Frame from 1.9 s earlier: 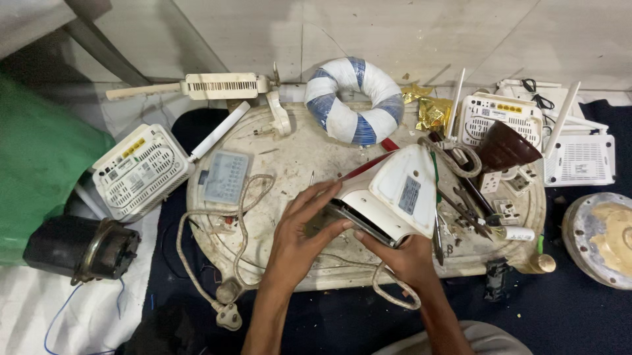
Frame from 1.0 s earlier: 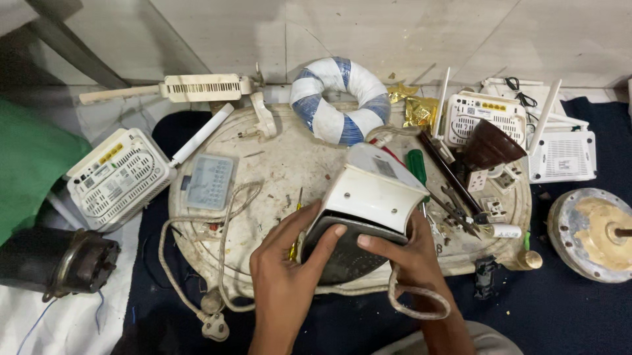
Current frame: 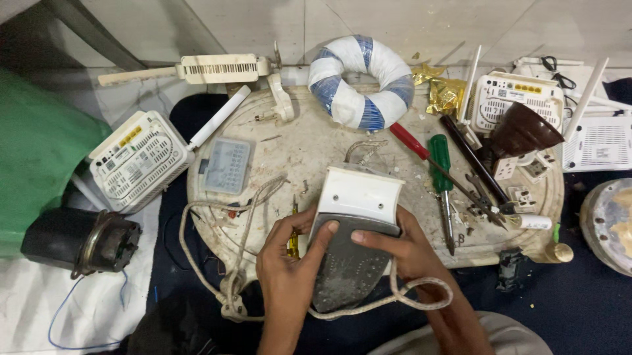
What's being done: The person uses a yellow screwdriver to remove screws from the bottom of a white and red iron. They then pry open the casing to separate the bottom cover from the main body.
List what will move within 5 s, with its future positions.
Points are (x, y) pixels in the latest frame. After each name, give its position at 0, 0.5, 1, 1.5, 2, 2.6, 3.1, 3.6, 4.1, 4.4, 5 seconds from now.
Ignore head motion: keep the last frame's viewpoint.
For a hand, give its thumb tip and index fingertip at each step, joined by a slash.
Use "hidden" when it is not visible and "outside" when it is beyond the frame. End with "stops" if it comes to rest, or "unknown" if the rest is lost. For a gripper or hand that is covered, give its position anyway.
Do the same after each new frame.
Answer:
white and red clothes iron with cord: (355, 223) (358, 223) (356, 221) (364, 216) (368, 222) (358, 228) (366, 232) (366, 235) (366, 230) stops
yellow screwdriver: (293, 237) (293, 240) (290, 241) (292, 233) (300, 230) (295, 225) (319, 234) (313, 234) (297, 256) (309, 259) (304, 224)
left hand: (332, 227)/(313, 210) (333, 232)/(319, 216) (328, 236)/(311, 212) (306, 244)/(291, 205) (323, 241)/(307, 199) (307, 229)/(295, 204) (326, 246)/(318, 222) (319, 241)/(312, 219) (309, 261)/(278, 232) (328, 260)/(295, 244) (278, 206)/(301, 209)
right hand: (361, 236)/(355, 208) (359, 238)/(358, 208) (356, 239)/(359, 203) (361, 234)/(365, 205) (363, 244)/(414, 165) (355, 263)/(386, 177) (350, 271)/(375, 193) (349, 265)/(375, 199) (347, 259)/(375, 192) (346, 256)/(372, 186) (343, 256)/(372, 186)

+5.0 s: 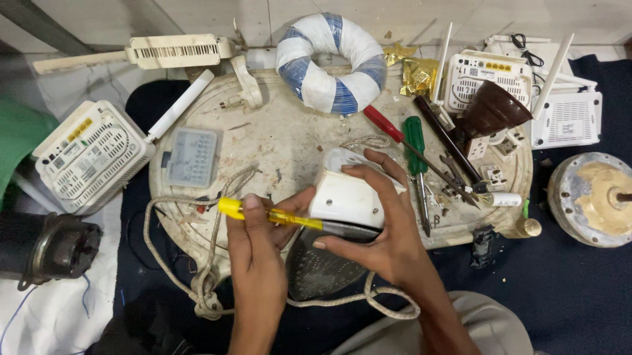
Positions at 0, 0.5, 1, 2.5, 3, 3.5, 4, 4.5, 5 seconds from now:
yellow screwdriver: (278, 216) (247, 233) (272, 234) (276, 245) (296, 249) (309, 246) (305, 236) (284, 244) (306, 225)
left hand: (248, 199)/(274, 200) (240, 222)/(214, 196) (268, 233)/(257, 233) (276, 236)/(270, 241) (315, 236)/(288, 238) (329, 232)/(312, 215) (322, 236)/(313, 221) (294, 252)/(275, 245) (296, 258)/(289, 222)
right hand: (321, 246)/(348, 171) (315, 250)/(341, 176) (318, 244)/(345, 174) (312, 243)/(341, 176) (322, 240)/(344, 174) (328, 236)/(351, 170) (323, 235)/(351, 173) (309, 240)/(338, 179) (312, 239)/(339, 175)

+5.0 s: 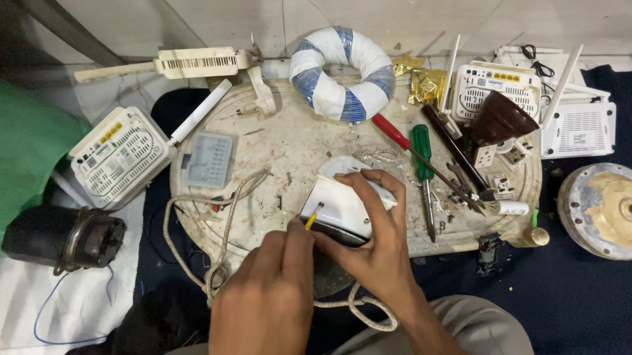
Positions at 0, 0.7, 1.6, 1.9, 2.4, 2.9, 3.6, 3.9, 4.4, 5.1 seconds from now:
yellow screwdriver: (309, 224) hidden (307, 213) (306, 213) (305, 212) (303, 212) hidden hidden hidden (307, 185)
left hand: (299, 254)/(294, 221) (301, 253)/(305, 225) (311, 222)/(309, 233) (295, 243)/(286, 239) (298, 240)/(288, 216) (311, 216)/(293, 226) (310, 230)/(291, 222) (333, 227)/(313, 203) (297, 246)/(298, 217) (300, 211)/(290, 194)
right hand: (316, 238)/(344, 179) (322, 235)/(345, 177) (318, 237)/(343, 177) (316, 238)/(342, 176) (314, 234)/(346, 175) (311, 237)/(336, 177) (323, 229)/(346, 174) (319, 228)/(345, 172) (309, 241)/(334, 179) (314, 221)/(356, 162)

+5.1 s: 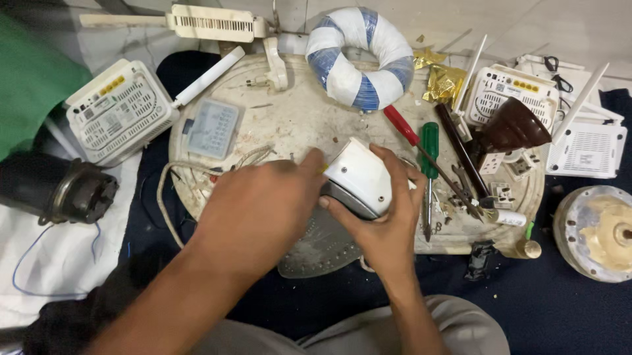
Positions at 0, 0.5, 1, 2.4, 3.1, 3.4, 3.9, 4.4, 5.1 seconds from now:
white and red clothes iron with cord: (348, 199) (345, 200) (352, 201) (357, 202) (363, 197) (363, 197) (357, 202) (364, 202) (365, 201)
yellow screwdriver: (322, 170) (298, 197) (302, 196) (304, 195) (312, 200) (315, 209) (305, 202) (311, 201) (310, 203)
left hand: (313, 194)/(303, 177) (328, 207)/(318, 167) (323, 196)/(322, 179) (316, 198)/(306, 178) (320, 203)/(314, 179) (329, 205)/(328, 183) (319, 199)/(327, 184) (332, 211)/(324, 186) (331, 208)/(333, 182)
right hand: (324, 206)/(374, 151) (330, 215)/(397, 147) (340, 214)/(402, 148) (348, 224)/(397, 163) (360, 233)/(403, 169) (362, 233)/(407, 169) (358, 231)/(402, 165) (369, 232)/(409, 165) (361, 225)/(410, 147)

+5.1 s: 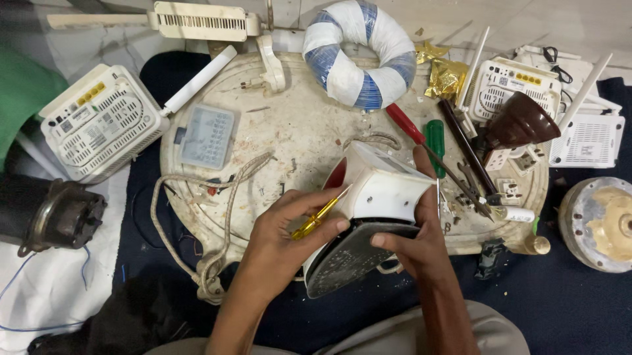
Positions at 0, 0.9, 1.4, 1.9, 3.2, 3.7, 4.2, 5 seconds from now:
white and red clothes iron with cord: (375, 213) (372, 210) (412, 207) (399, 206) (379, 213) (386, 211) (395, 209) (387, 205)
yellow screwdriver: (316, 219) (278, 201) (287, 211) (288, 193) (304, 217) (300, 210) (292, 208) (292, 182)
left hand: (341, 224)/(339, 194) (292, 199)/(293, 191) (296, 217)/(292, 212) (310, 194)/(311, 191) (337, 212)/(344, 193) (329, 208)/(331, 185) (303, 223)/(297, 217) (297, 188)/(290, 181)
right hand: (373, 240)/(417, 151) (379, 217)/(430, 156) (402, 216)/(468, 162) (398, 216)/(457, 159) (361, 236)/(417, 172) (374, 232)/(431, 164) (384, 224)/(443, 162) (376, 218)/(432, 159)

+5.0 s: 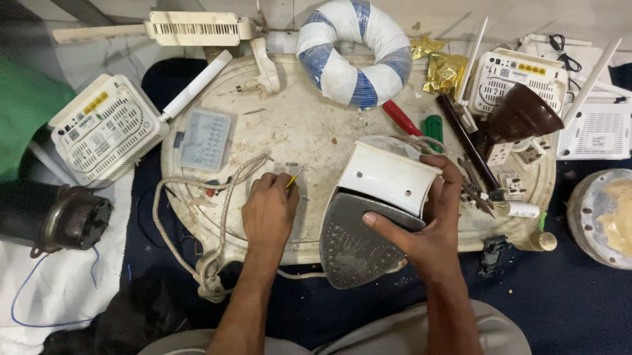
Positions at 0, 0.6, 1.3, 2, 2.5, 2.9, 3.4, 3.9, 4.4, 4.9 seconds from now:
white and red clothes iron with cord: (379, 205) (384, 205) (384, 206) (385, 203) (378, 203) (375, 204) (370, 204) (359, 203) stops
yellow screwdriver: (290, 183) (284, 189) (288, 188) (276, 171) (299, 184) (274, 179) (303, 201) (325, 206) (335, 206) (349, 206)
small metal screw: (292, 164) (292, 164) (292, 164) (292, 164) (299, 167) (307, 170) (347, 208) (373, 198) hidden hidden
left hand: (295, 189)/(289, 182) (305, 181)/(310, 179) (318, 190)/(320, 177) (267, 179)/(271, 159) (292, 192)/(290, 185) (302, 178)/(303, 169) (337, 217)/(348, 199) (357, 208)/(367, 193) (365, 208)/(361, 194) (365, 211)/(362, 194)
right hand: (368, 218)/(424, 157) (376, 218)/(430, 155) (376, 217)/(432, 154) (378, 215)/(434, 154) (369, 215)/(426, 152) (365, 215)/(422, 150) (358, 222)/(412, 156) (346, 226)/(389, 162) (338, 232)/(386, 160) (345, 230)/(388, 158)

